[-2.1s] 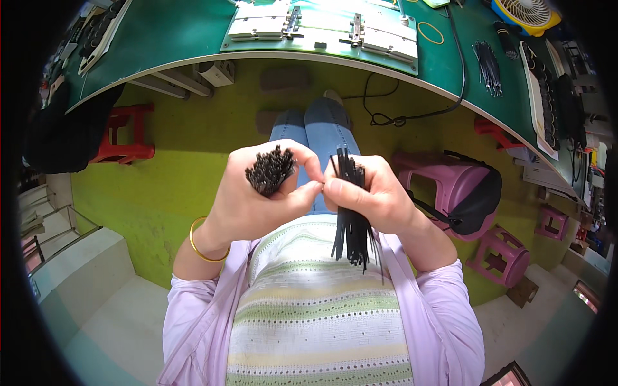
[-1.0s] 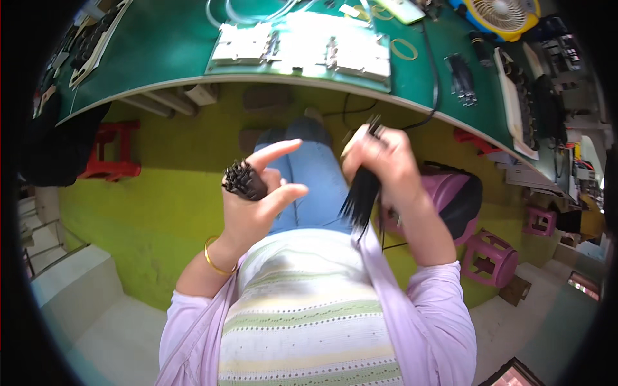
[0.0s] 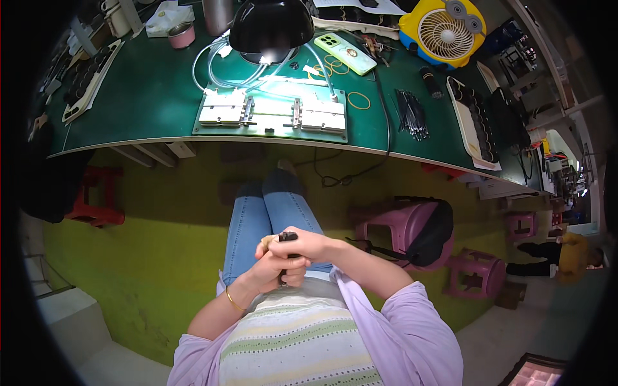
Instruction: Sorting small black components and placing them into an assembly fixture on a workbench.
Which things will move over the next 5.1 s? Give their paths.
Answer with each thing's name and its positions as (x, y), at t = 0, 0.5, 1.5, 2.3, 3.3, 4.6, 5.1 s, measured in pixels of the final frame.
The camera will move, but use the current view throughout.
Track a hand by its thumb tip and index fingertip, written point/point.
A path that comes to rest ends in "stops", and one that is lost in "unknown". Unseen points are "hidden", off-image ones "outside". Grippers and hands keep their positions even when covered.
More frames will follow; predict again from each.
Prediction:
thick bundle of thin black sticks: (286, 251) (292, 256) (267, 176) (255, 164) stops
left hand: (301, 259)/(304, 262) (298, 267)/(301, 262) (283, 184)/(285, 178) (271, 166)/(274, 162) (271, 165)/(274, 160) stops
right hand: (277, 250)/(267, 253) (276, 218)/(271, 214) (276, 158)/(274, 163) (275, 135)/(268, 143) (272, 135)/(268, 146) (269, 138)/(269, 149) (277, 133)/(270, 143)

